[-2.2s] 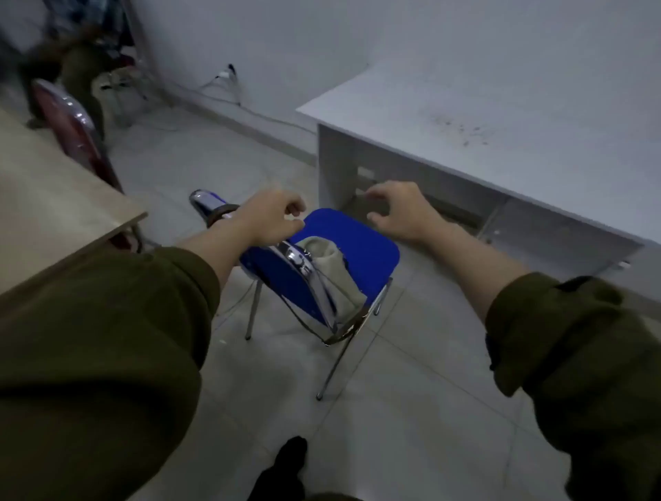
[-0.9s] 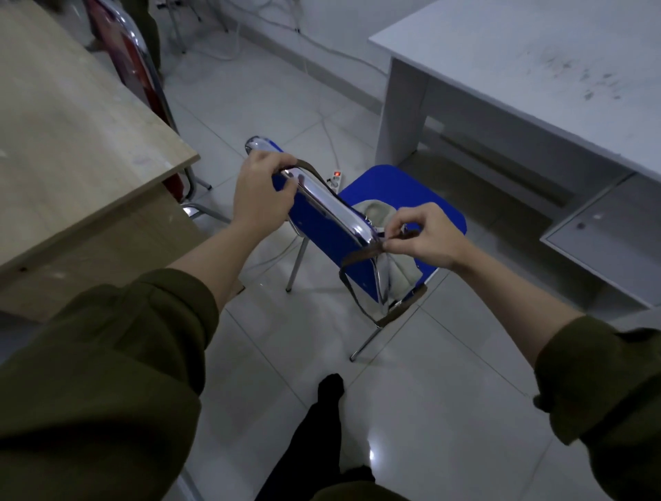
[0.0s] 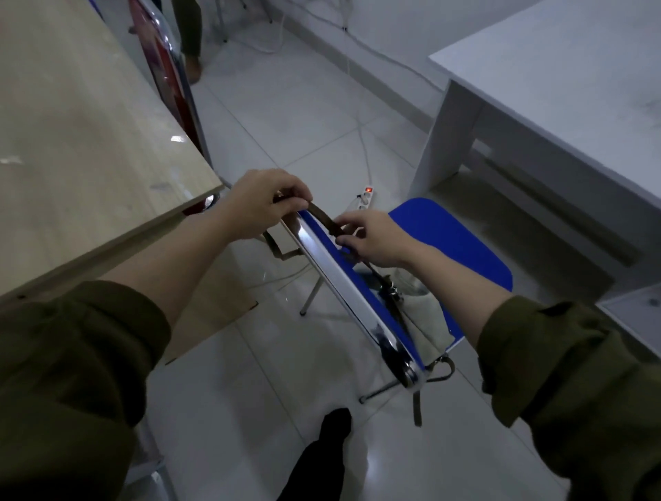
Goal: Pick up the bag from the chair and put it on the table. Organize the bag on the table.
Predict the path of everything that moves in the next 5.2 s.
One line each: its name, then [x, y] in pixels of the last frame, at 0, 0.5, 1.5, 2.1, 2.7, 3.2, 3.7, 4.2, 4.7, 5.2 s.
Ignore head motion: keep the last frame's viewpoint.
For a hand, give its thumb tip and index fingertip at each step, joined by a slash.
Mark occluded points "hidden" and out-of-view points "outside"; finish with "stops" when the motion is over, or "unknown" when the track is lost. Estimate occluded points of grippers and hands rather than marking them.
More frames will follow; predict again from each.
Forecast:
beige bag with brown straps: [413, 315] [405, 287] [427, 292] [475, 259] [487, 246] [519, 253] outside outside outside outside
left hand: [304, 198]/[308, 195] [343, 192]/[353, 190] [429, 252]/[438, 239] [471, 205]/[470, 205] [482, 245]/[488, 212] [544, 214]/[557, 203] outside outside outside outside
right hand: [338, 235]/[326, 227] [383, 214]/[376, 198] [462, 263]/[454, 256] [500, 218]/[501, 217] [496, 240]/[501, 206] [550, 220]/[550, 200] outside outside outside outside

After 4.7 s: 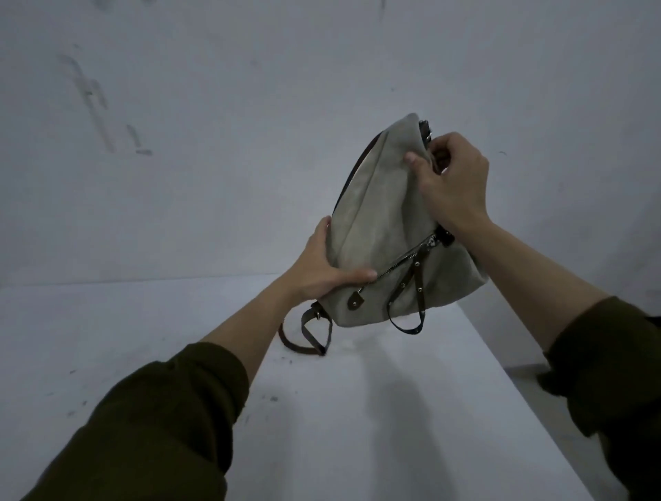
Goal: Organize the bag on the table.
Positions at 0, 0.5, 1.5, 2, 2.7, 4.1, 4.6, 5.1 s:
beige bag with brown straps: [398, 232] [428, 222] [400, 266] [398, 263] [403, 257] [405, 258] [396, 259] [396, 259]
left hand: [380, 273]/[340, 213] [415, 237]/[407, 213] [373, 271]/[371, 270] [366, 279]/[336, 271] [343, 320]/[333, 308] [370, 314]/[367, 312] [368, 385]/[370, 377] outside
right hand: [410, 151]/[423, 156] [447, 152]/[454, 159] [439, 247]/[440, 254] [440, 240]/[441, 247] [393, 277]/[389, 282] [372, 289]/[365, 291] [401, 362]/[377, 341] outside

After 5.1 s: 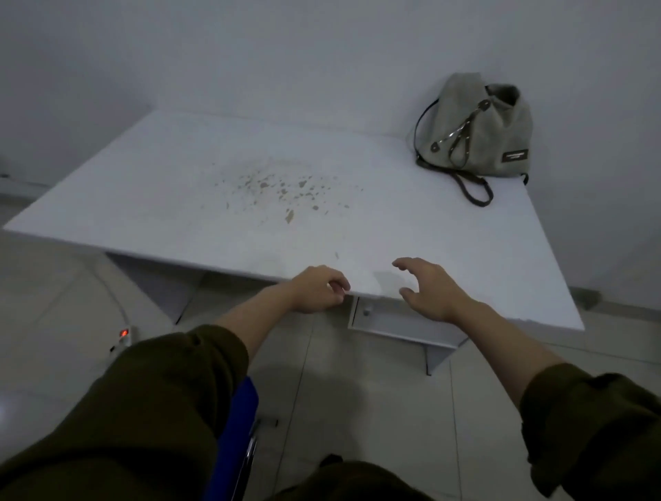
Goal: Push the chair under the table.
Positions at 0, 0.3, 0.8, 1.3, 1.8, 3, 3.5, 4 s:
blue chair with chrome frame: [236, 439] [236, 439] [236, 439] [236, 439] [160, 452] [227, 323] [259, 292] [246, 292]
left hand: [341, 296]/[347, 290] [278, 371]/[289, 354] outside outside outside outside [85, 263]/[83, 248] [74, 281]/[87, 240]
right hand: [402, 288]/[395, 261] [353, 362]/[344, 331] outside unknown

